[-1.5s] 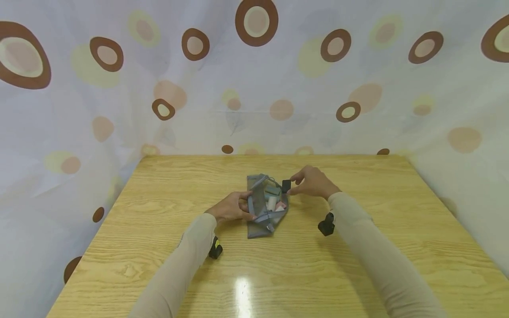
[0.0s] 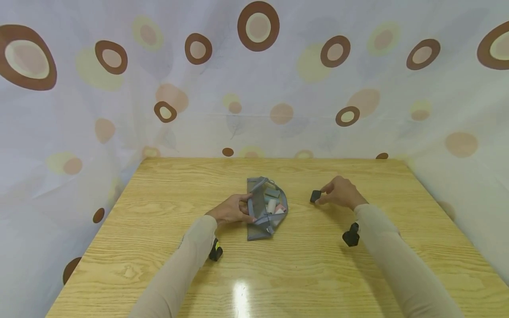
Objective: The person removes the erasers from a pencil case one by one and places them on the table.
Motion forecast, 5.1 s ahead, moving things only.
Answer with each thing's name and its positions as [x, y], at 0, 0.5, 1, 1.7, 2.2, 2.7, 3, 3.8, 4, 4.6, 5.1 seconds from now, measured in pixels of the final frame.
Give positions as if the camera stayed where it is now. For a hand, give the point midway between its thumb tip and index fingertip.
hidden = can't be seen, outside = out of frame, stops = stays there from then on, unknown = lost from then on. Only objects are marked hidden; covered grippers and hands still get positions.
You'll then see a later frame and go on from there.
right hand: [321, 196] [322, 200] [323, 201] [320, 194] [299, 191] [280, 199] stops

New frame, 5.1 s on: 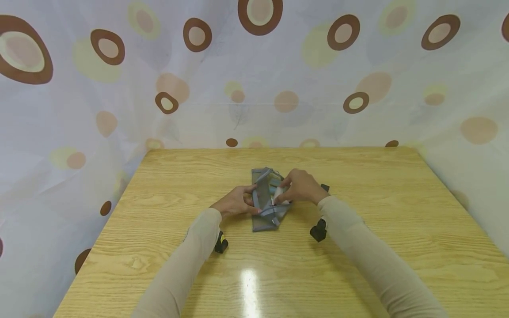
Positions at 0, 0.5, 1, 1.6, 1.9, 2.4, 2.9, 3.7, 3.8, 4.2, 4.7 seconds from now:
white eraser: [278, 193] [286, 187] [300, 184] [319, 185] [327, 188] [336, 197] stops
right hand: [283, 193] [290, 186] [303, 183] [321, 184] [329, 188] [339, 195] [340, 196] [338, 201] stops

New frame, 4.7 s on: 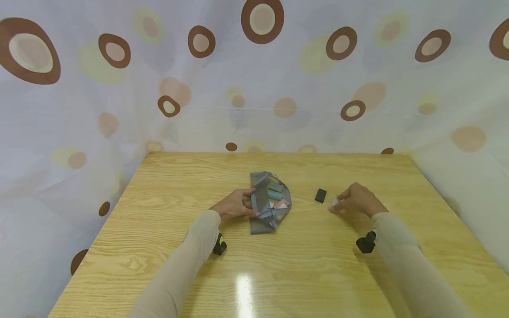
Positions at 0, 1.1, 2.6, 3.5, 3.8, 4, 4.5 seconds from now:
right hand: [335, 205] [319, 184] [284, 194] stops

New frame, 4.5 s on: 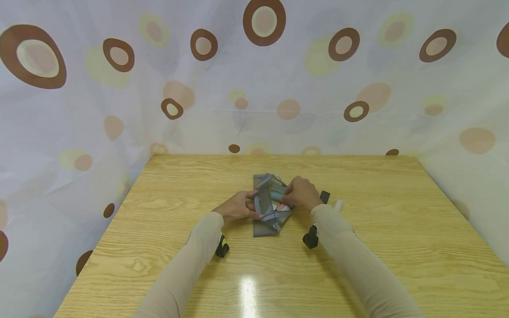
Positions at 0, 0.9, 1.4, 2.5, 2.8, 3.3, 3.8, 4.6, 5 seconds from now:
blue eraser: [278, 195] [281, 191] [294, 186] [316, 186] [321, 186] [332, 188] [340, 191] [345, 195] [346, 196]
right hand: [287, 196] [291, 191] [304, 186] [324, 186] [329, 186] [340, 188] [347, 191] [352, 198] [353, 200]

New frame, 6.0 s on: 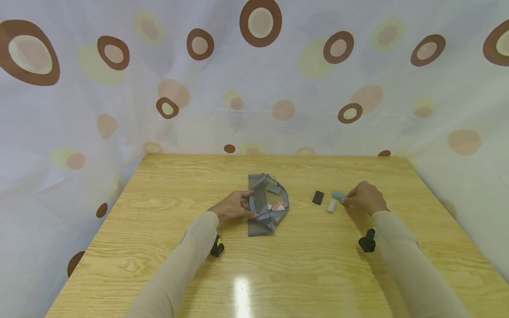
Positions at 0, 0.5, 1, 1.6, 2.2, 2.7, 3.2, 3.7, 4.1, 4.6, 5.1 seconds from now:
right hand: [346, 201] [346, 197] [330, 189] [303, 188] [288, 191] [284, 190] stops

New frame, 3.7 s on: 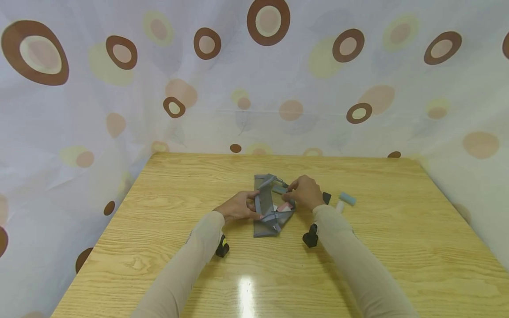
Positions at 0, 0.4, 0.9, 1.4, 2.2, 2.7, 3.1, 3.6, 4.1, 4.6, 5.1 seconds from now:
gray-green eraser: [279, 189] [279, 188] [279, 188] [279, 190] [289, 190] [298, 189] [309, 193] [314, 201] [315, 205] stops
right hand: [289, 192] [290, 192] [289, 191] [289, 191] [300, 191] [309, 190] [318, 195] [323, 202] [325, 209] stops

